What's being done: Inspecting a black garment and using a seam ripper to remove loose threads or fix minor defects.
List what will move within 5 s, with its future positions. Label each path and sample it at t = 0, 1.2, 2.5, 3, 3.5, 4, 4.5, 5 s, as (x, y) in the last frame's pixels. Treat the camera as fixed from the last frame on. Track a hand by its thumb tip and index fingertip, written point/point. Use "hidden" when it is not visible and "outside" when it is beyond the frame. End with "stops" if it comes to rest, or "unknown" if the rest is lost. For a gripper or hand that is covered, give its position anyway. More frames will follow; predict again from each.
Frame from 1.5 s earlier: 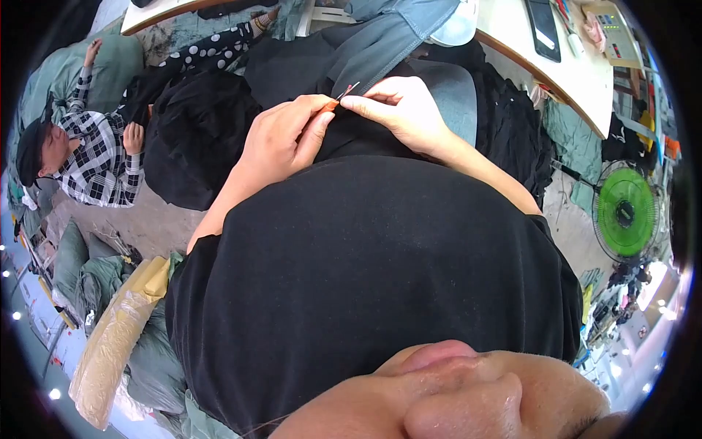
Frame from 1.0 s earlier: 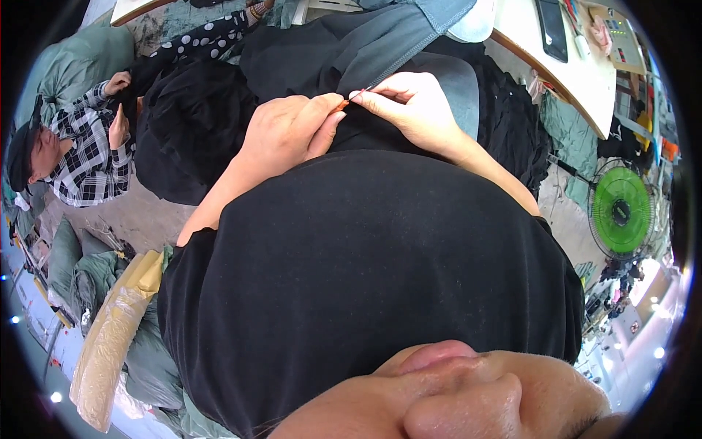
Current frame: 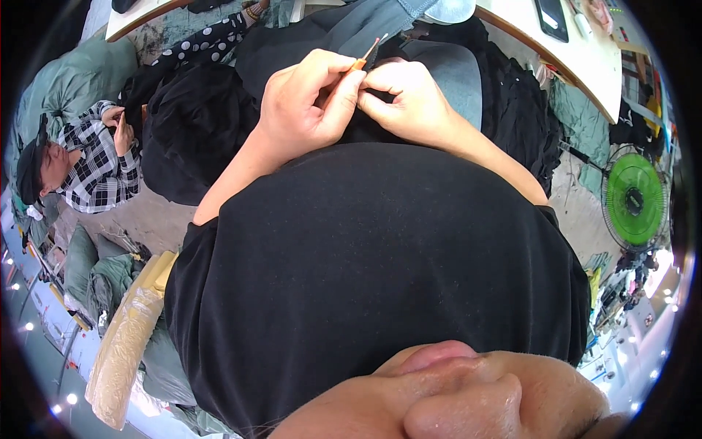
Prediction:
orange-handled seam ripper: (361, 61) (362, 55) (373, 35) (379, 42) (380, 42) (392, 36) (419, 21) (407, 21)
black garment: (329, 36) (342, 31) (355, 19) (355, 17) (357, 18) (362, 5) outside (365, 7)
left hand: (356, 75)/(353, 64) (350, 74)/(353, 62) (360, 60)/(362, 52) (368, 66)/(359, 64) (368, 69)/(355, 67) (373, 59)/(380, 43) (405, 41)/(396, 38) (395, 44)/(380, 43)
right hand: (357, 96)/(356, 93) (346, 96)/(358, 96) (354, 98)/(352, 89) (358, 101)/(354, 85) (357, 104)/(352, 90) (368, 117)/(358, 91) (361, 107)/(352, 99) (364, 113)/(353, 102)

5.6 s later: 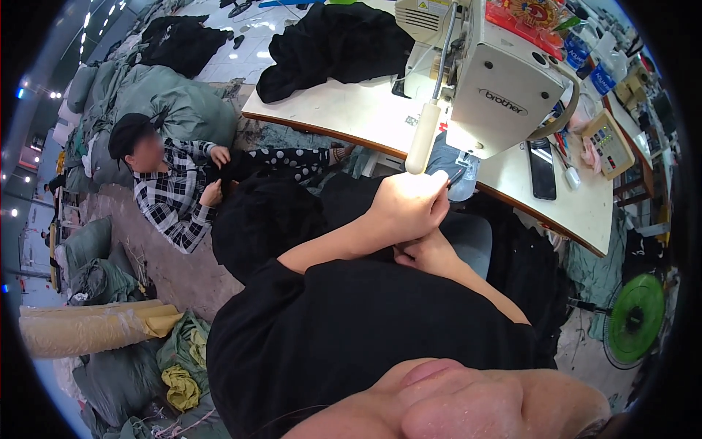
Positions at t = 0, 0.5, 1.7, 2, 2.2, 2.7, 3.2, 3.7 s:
orange-handled seam ripper: (452, 181) (429, 177) (437, 196) (437, 194) (438, 192) (446, 186) (450, 182) hidden
black garment: (433, 167) (429, 180) (422, 180) (422, 179) (422, 178) (428, 168) (433, 164) (435, 158)
left hand: (444, 193)/(438, 192) (424, 190)/(425, 183) (428, 209)/(428, 204) (426, 208)/(429, 200) (429, 205)/(432, 196) (439, 196)/(440, 187) (444, 191)/(440, 187) (451, 194)/(457, 184)
right hand: (401, 260)/(403, 255) (401, 257)/(404, 250) (392, 246)/(395, 240) (392, 247)/(393, 234) (392, 247)/(392, 235) (392, 247)/(392, 241) (397, 252)/(396, 247) (401, 252)/(404, 247)

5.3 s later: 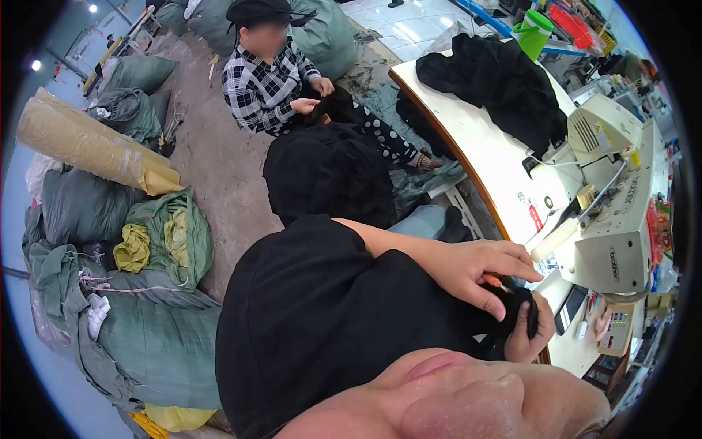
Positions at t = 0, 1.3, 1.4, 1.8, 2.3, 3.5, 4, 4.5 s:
orange-handled seam ripper: (495, 282) (497, 273) (497, 274) (498, 275) (501, 272) (500, 273) (495, 265) (501, 269)
black garment: (511, 311) (501, 286) (501, 286) (501, 286) (501, 285) (493, 288) (492, 290) (506, 289)
left hand: (509, 307)/(533, 290) (492, 272)/(513, 263) (492, 273)/(513, 264) (492, 274)/(515, 266) (496, 272)/(519, 262) (497, 267)/(508, 264) (496, 276)/(512, 265) (493, 271)/(516, 263)
right hand: (527, 305)/(531, 298) (517, 282)/(519, 268) (516, 282)/(518, 269) (515, 282)/(517, 269) (514, 280)/(517, 268) (497, 282)/(499, 271) (500, 287)/(503, 275) (507, 297)/(517, 289)

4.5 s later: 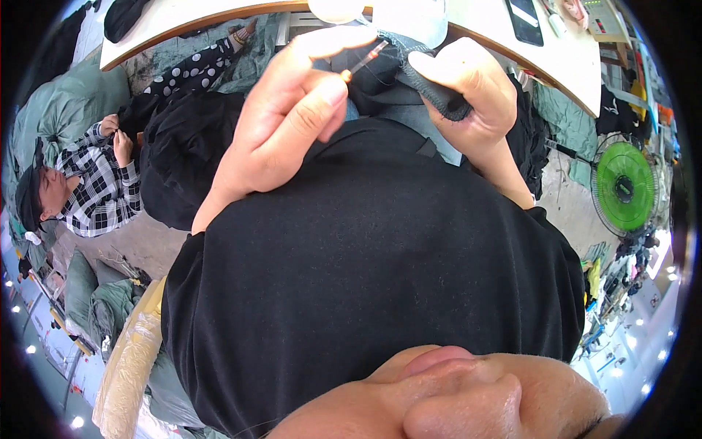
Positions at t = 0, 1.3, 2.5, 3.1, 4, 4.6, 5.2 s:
orange-handled seam ripper: (351, 71) (368, 84) (368, 82) (366, 86) (370, 87) (380, 89) (386, 93)
black garment: (404, 71) (403, 79) (395, 83) (389, 83) (387, 76) (391, 79) (398, 81)
left hand: (340, 89)/(364, 39) (353, 92)/(382, 46) (351, 88)/(378, 49) (352, 93)/(381, 52) (356, 99)/(370, 73) (357, 91)/(373, 84) (368, 93)/(381, 80)
right hand: (420, 76)/(417, 60) (412, 82)/(406, 72) (409, 91)/(395, 74) (410, 100)/(393, 80) (399, 111)/(399, 104) (389, 120)/(406, 120) (389, 128)/(402, 125)

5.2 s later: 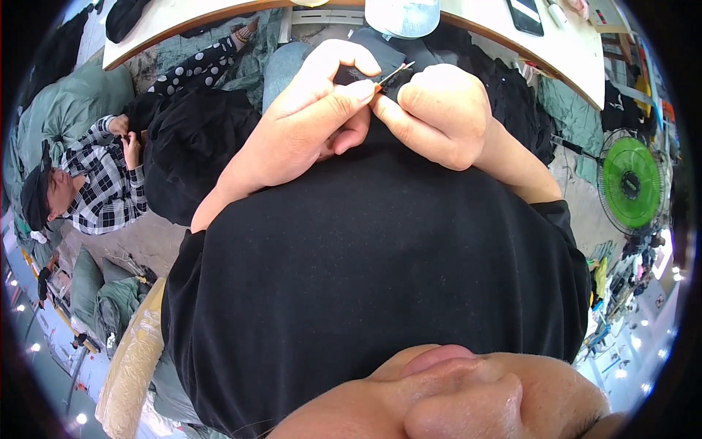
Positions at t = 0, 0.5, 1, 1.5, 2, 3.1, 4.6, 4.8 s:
orange-handled seam ripper: (382, 83) (382, 67) hidden hidden hidden hidden (269, 52) (262, 44)
black garment: (393, 71) (389, 85) (404, 50) (410, 43) (405, 42) (404, 49) (334, 84) (332, 84)
left hand: (363, 84)/(376, 71) (367, 80)/(377, 72) (358, 21)/(363, 5) (416, 7)/outside (428, 11)/outside (390, 9)/outside (275, 58)/(310, 42) (278, 50)/(303, 41)
right hand: (386, 118)/(399, 115) (388, 126)/(393, 122) (430, 14)/(442, 16) outside outside outside (347, 118)/(351, 120) (342, 146)/(348, 140)

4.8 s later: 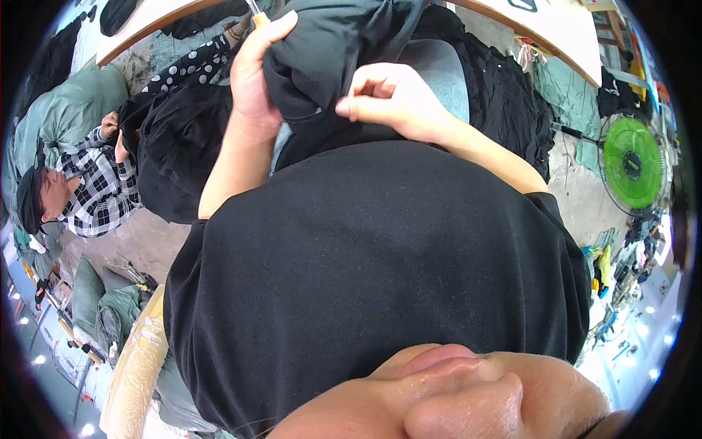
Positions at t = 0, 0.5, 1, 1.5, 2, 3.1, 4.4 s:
orange-handled seam ripper: (258, 16) (332, 18) (411, 39) (292, 103) (289, 128) (294, 126) (299, 128)
black garment: (329, 53) (370, 47) (390, 53) (340, 52) stops
left hand: (274, 22)/(298, 13) (360, 15)/outside (383, 23)/outside (287, 119)/(291, 108) (292, 141)/(285, 130) (295, 139)/(289, 126) (307, 139)/(295, 129)
right hand: (342, 115)/(347, 112) (299, 130)/(308, 126) (315, 136)/(309, 124) (305, 116)/(302, 112) (310, 119)/(308, 116) (315, 120)/(313, 116) (314, 126)/(310, 121)

